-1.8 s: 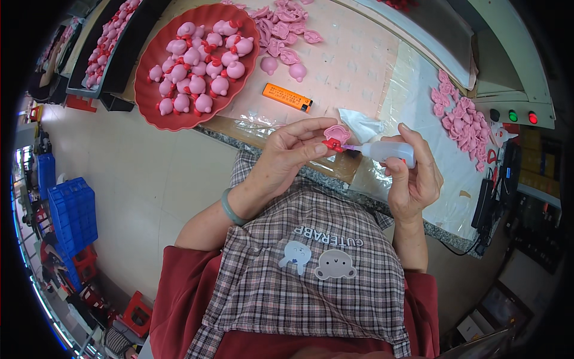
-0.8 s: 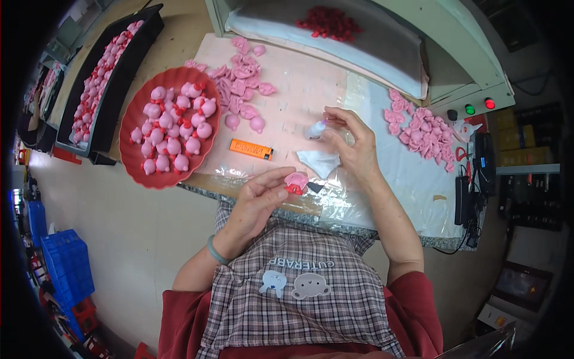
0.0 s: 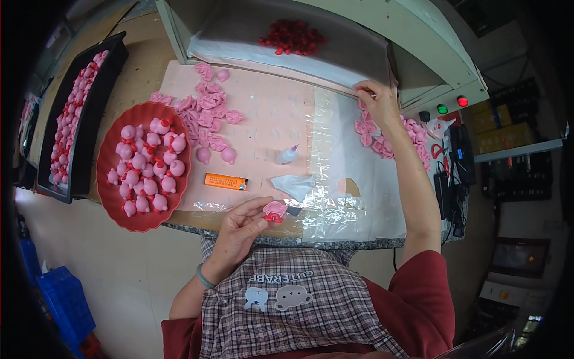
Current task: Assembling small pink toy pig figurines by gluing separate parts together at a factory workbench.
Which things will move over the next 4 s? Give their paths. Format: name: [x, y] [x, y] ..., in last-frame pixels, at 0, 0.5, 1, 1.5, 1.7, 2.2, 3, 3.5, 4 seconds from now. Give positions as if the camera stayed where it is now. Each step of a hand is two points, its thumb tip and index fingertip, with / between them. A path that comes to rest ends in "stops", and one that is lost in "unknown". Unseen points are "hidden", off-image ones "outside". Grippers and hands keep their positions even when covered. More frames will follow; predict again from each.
pink toy body with red feet: [274, 212] [278, 211] [275, 212] [275, 211] [278, 212] [287, 215] [289, 222] [289, 223] [281, 213]
pink toy half shell: hidden [362, 128] [341, 146] [343, 155] [343, 155] [318, 196] [294, 218] [292, 219] [286, 209]
left hand: [265, 221]/[271, 197] [270, 222]/[276, 200] [266, 220]/[269, 198] [264, 220]/[269, 198] [266, 220]/[273, 199] [280, 223]/[280, 200] [283, 226]/[285, 207] [286, 228]/[289, 211] [273, 214]/[278, 193]
right hand: [359, 93]/[358, 88] [360, 132]/[364, 123] [346, 147]/[349, 148] [346, 156]/[346, 147] [346, 158]/[345, 148] [324, 204]/[321, 186] [301, 223]/[298, 216] [302, 224]/[297, 216] [292, 218]/[289, 203]

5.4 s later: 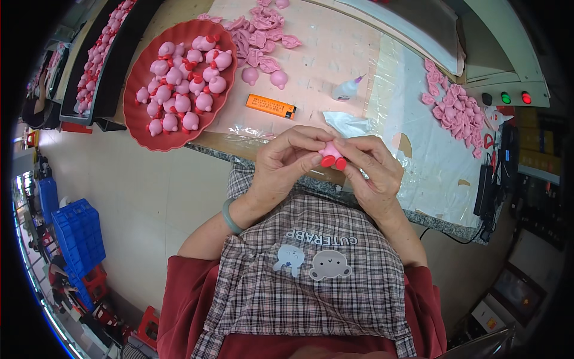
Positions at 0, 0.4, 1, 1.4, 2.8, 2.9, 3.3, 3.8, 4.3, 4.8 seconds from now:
pink toy body with red feet: [332, 156] [331, 155] [329, 152] [325, 142] [320, 143] [320, 143] [319, 141] [325, 141] stops
pink toy half shell: [333, 150] [331, 149] [328, 147] [323, 137] hidden hidden hidden [324, 136] stops
left hand: [320, 158]/[322, 147] [320, 157]/[322, 148] [319, 154]/[321, 144] [313, 143]/[312, 134] [319, 146]/[320, 130] [318, 146]/[320, 130] [318, 143]/[319, 128] [310, 141]/[316, 128] stops
right hand: [342, 160]/[337, 140] [340, 160]/[335, 141] [335, 157]/[333, 137] [327, 152]/[327, 127] [327, 148]/[325, 129] [326, 148]/[325, 128] [325, 146]/[325, 126] [331, 147]/[326, 126] [329, 151]/[328, 129] [328, 151]/[328, 128]

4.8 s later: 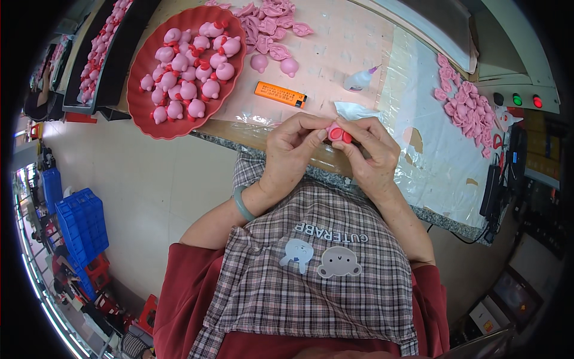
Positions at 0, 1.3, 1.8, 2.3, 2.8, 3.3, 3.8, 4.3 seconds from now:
pink toy body with red feet: [338, 134] [332, 140] [333, 144] [333, 144] [333, 141] [333, 140] [334, 135] [335, 135]
pink toy half shell: [336, 128] [331, 142] [331, 145] [332, 145] [333, 137] [331, 136] [333, 130] [334, 131]
left hand: [324, 133]/[328, 122] [333, 150]/[337, 130] [334, 153]/[338, 136] [335, 154]/[338, 136] [336, 151]/[325, 120] [335, 150]/[326, 125] [326, 140]/[326, 121] [327, 140]/[331, 130]
right hand: [338, 143]/[339, 119] [339, 150]/[341, 135] [339, 155]/[344, 142] [338, 153]/[343, 141] [340, 146]/[338, 126] [342, 146]/[338, 128] [336, 144]/[336, 119] [341, 143]/[340, 122]

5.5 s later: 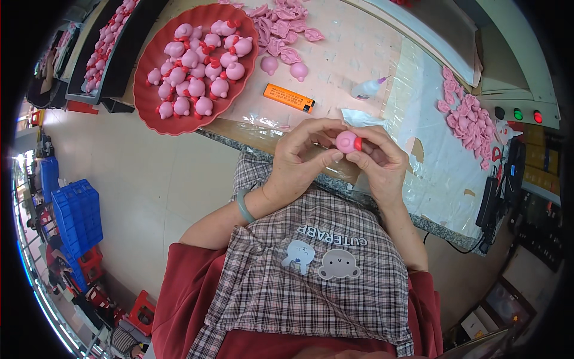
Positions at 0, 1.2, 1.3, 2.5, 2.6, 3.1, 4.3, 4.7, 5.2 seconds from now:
pink toy body with red feet: [348, 142] [339, 138] [338, 138] [338, 142] [338, 143] [337, 143] [337, 143] [337, 140] [334, 138]
left hand: [339, 154]/[342, 131] [329, 143]/[331, 133] [329, 143]/[330, 133] [333, 149]/[330, 130] [333, 149]/[327, 130] [336, 148]/[325, 134] [337, 148]/[330, 135] [337, 146]/[330, 134] [329, 142]/[322, 123]
right hand: [347, 155]/[354, 128] [350, 146]/[353, 136] [350, 146]/[352, 136] [337, 151]/[343, 123] [334, 151]/[338, 122] [334, 149]/[339, 124] [336, 147]/[339, 124] [336, 146]/[339, 122] [336, 155]/[349, 118]

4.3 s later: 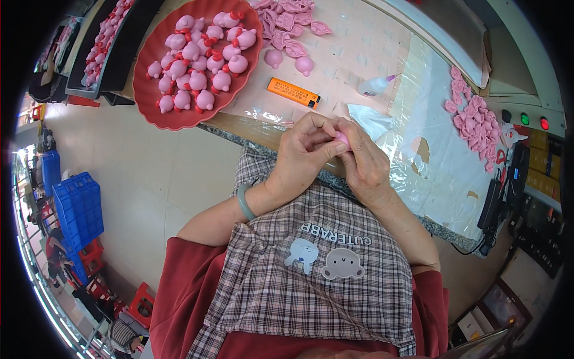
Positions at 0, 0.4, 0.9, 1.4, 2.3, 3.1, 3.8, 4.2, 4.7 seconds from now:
pink toy body with red feet: [342, 139] [342, 136] [339, 135] [205, 52] [220, 40] stops
pink toy half shell: [343, 138] [343, 135] [342, 134] [204, 51] hidden hidden hidden hidden hidden
pink toy half shell: hidden hidden hidden hidden hidden [297, 85] [347, 140] [354, 154] [351, 151]
red toy feet piece: hidden hidden hidden hidden hidden [419, 8] [412, 111] [371, 145] [370, 154]
left hand: [343, 145]/[335, 131] [342, 142]/[336, 130] [334, 139]/[327, 119] [212, 60]/[210, 45] [294, 60]/[299, 55] [302, 86]/[302, 76] [347, 152]/[354, 125] [353, 165]/[361, 134] [347, 161]/[356, 136]
right hand: [341, 144]/[345, 120] [341, 142]/[345, 118] [341, 152]/[356, 115] [392, 142]/[394, 120] [438, 57]/[435, 45] [422, 11]/[426, 8] [415, 116]/[418, 104] [369, 155]/[367, 141] [372, 161]/[371, 141]

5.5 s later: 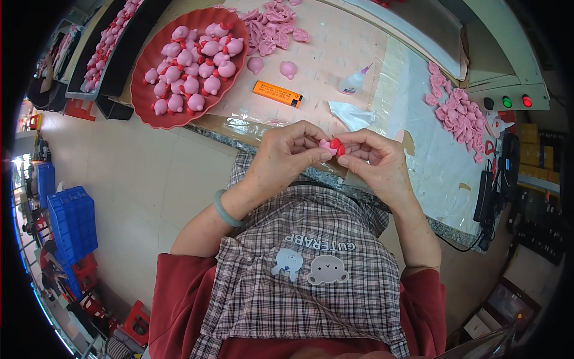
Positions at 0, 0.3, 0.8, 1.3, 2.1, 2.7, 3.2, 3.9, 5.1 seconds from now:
small glue bottle with pink nozzle: [352, 83] [352, 83] [352, 83] [352, 83] [352, 83] [352, 83] [352, 83] [391, 118] [384, 137]
pink toy half shell: [327, 147] [325, 151] [321, 149] [321, 148] [335, 148] [333, 140] [314, 124] [330, 126] [338, 134]
red toy feet piece: [337, 147] [336, 153] [333, 147] [333, 148] [334, 160] [332, 151] [316, 136] [330, 138] [335, 144]
left hand: [326, 151]/[325, 141] [323, 155]/[322, 145] [320, 149]/[320, 143] [320, 149]/[319, 143] [324, 165]/[328, 129] [325, 157]/[326, 119] [307, 139]/[313, 111] [321, 139]/[331, 112] [327, 148]/[337, 122]
right hand: [340, 160]/[337, 138] [340, 164]/[335, 145] [334, 158]/[333, 138] [331, 157]/[335, 143] [332, 168]/[343, 137] [333, 157]/[343, 128] [358, 97]/[372, 66] [392, 124]/[387, 107] [391, 141]/[398, 112]

